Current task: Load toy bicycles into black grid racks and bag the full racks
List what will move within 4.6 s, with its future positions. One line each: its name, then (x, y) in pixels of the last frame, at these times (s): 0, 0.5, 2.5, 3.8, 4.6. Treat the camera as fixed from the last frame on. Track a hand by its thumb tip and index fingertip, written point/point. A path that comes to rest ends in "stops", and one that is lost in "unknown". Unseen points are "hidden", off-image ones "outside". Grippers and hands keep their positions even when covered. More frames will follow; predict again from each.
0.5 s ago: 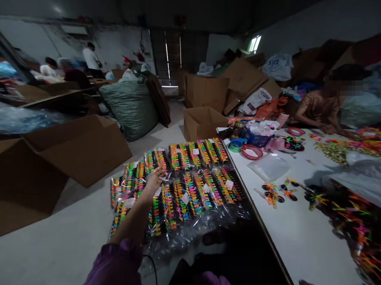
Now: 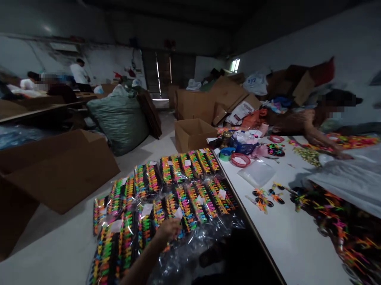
orange and green toy bicycle: hidden hidden hidden (355, 242) (341, 282)
left hand: (184, 216)/(182, 217) outside/(274, 284) outside (297, 253)/(284, 230) (295, 281)/(297, 269)

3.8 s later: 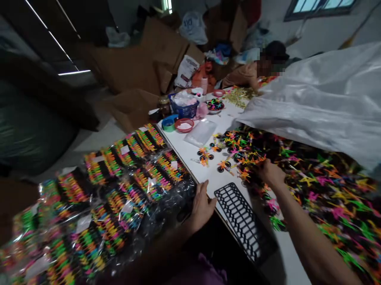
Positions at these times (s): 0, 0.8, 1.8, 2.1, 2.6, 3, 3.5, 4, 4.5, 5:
black grid rack: (243, 222) (250, 223) (252, 230) stops
orange and green toy bicycle: (260, 164) (248, 201) (227, 192) (228, 192) (227, 192) (227, 192) (230, 193) (229, 193) (227, 191) (231, 188)
left hand: (221, 196)/(214, 181) (223, 215)/(225, 204) (230, 200)/(225, 189) (228, 200)/(227, 184) (230, 201)/(225, 184) (227, 201)/(227, 192) (230, 203)/(226, 194) (230, 203)/(229, 198) (228, 200)/(225, 194) (232, 197)/(229, 190)
right hand: (259, 165)/(267, 164) (237, 199)/(237, 200) (228, 199)/(226, 195) (227, 197)/(226, 195) (227, 198)/(225, 195) (228, 197)/(225, 193) (233, 197)/(232, 187) (231, 192)/(230, 184) (227, 200)/(225, 195) (227, 195)/(226, 191)

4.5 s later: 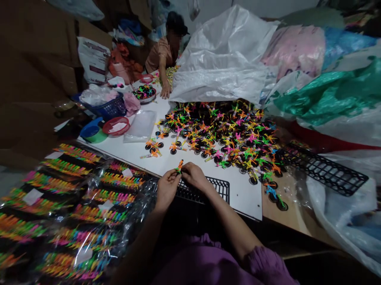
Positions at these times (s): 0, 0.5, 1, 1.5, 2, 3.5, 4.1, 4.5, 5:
orange and green toy bicycle: (180, 168) (181, 163) (191, 180) (195, 183) (198, 183) (180, 166) stops
left hand: (181, 175)/(178, 171) (182, 170)/(179, 165) (195, 185)/(195, 184) (197, 184)/(195, 181) (198, 184)/(196, 181) (186, 186)/(187, 179) (182, 165)/(180, 156) (180, 165)/(177, 158) (178, 169)/(182, 160)
right hand: (183, 174)/(181, 171) (181, 171)/(180, 168) (202, 194)/(194, 206) (199, 185)/(198, 184) (203, 184)/(202, 176) (183, 171)/(181, 170) (182, 171)/(180, 170) (183, 169)/(181, 169) (185, 150)/(187, 149)

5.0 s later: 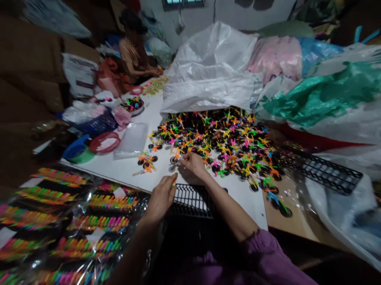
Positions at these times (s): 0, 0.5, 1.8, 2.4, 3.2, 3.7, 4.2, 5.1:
black grid rack: (198, 201) (210, 192) (216, 191) (221, 194) (212, 193) (216, 191) (219, 190) (220, 194)
orange and green toy bicycle: (174, 181) (185, 173) (191, 172) (194, 175) (187, 176) (187, 177) (189, 175) (191, 177)
orange toy bicycle: (177, 159) (210, 177) (199, 195) (205, 199) stops
pink and green toy bicycle: hidden hidden (211, 159) (217, 170) (219, 161) (192, 178) (192, 175) (194, 180)
left hand: (175, 184)/(178, 174) (188, 176)/(187, 164) (192, 178)/(192, 179) (196, 179)/(196, 179) (188, 181)/(187, 178) (190, 181)/(190, 180) (195, 183)/(196, 178) (191, 182)/(195, 180)
right hand: (180, 162)/(183, 160) (197, 185)/(200, 183) (211, 166)/(207, 166) (211, 177)/(215, 176) (217, 161)/(216, 160) (196, 185)/(191, 181) (194, 184)/(192, 181) (194, 189)/(190, 189)

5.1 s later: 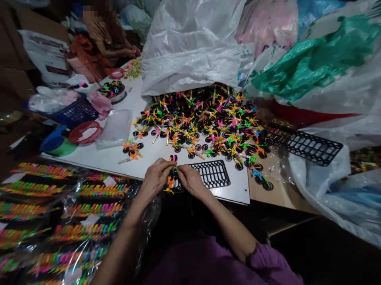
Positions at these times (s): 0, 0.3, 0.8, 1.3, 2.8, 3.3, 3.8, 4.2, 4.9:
black grid rack: (201, 176) (198, 176) (193, 168) (192, 166) (189, 168) (190, 168) (189, 172) (189, 172) (191, 163)
orange and green toy bicycle: (171, 162) (171, 160) (165, 154) (161, 155) stops
orange toy bicycle: (170, 183) (170, 183) (170, 183) (170, 183) (155, 169) (158, 173) stops
pink and green toy bicycle: (176, 165) (176, 159) (168, 154) (163, 153) stops
orange and yellow toy bicycle: (193, 150) (194, 150) (187, 153) (176, 175) (162, 170) (164, 167) stops
green toy bicycle: hidden hidden hidden hidden (178, 151) (173, 158) (169, 159) (169, 158) (170, 150)
orange and yellow toy bicycle: hidden hidden hidden hidden (186, 144) (186, 144) (183, 143) (186, 148) (181, 165)
left hand: (172, 167)/(177, 165) (177, 168)/(178, 163) (171, 159)/(172, 158) (162, 166)/(165, 161) (163, 183)/(167, 177) (167, 158)/(170, 157) (168, 166)/(171, 165) (172, 166)/(173, 163) (167, 155)/(168, 151)
right hand: (177, 173)/(174, 174) (196, 158)/(195, 156) (193, 159)/(192, 157) (180, 182)/(176, 180) (178, 158)/(179, 158) (176, 164)/(172, 163) (182, 156)/(177, 154) (192, 155)/(189, 154) (177, 174)/(176, 174)

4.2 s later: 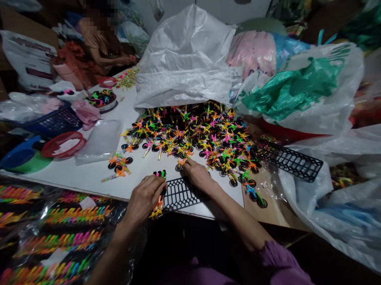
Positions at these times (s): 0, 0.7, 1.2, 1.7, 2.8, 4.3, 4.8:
black grid rack: (186, 192) (188, 181) (187, 184) (186, 185) (187, 185) (171, 179) (170, 180)
green toy bicycle: (164, 175) (165, 167) stops
orange and yellow toy bicycle: (182, 164) (177, 183) (167, 191) (166, 190) (148, 187) stops
green and pink toy bicycle: (196, 171) (196, 171) (196, 171) (201, 169) (169, 171) (152, 163) (151, 168)
yellow and orange toy bicycle: hidden hidden hidden hidden hidden (171, 165) (162, 189)
left hand: (167, 185)/(169, 181) (162, 173)/(163, 168) (166, 199)/(169, 193) (166, 202)/(168, 200) (172, 178)/(172, 169) (149, 171)/(150, 168) (149, 196)/(155, 191)
right hand: (188, 171)/(185, 169) (172, 193)/(170, 193) (168, 198)/(167, 197) (205, 163)/(203, 165) (174, 178)/(170, 176) (164, 179)/(168, 177) (167, 195)/(159, 194)

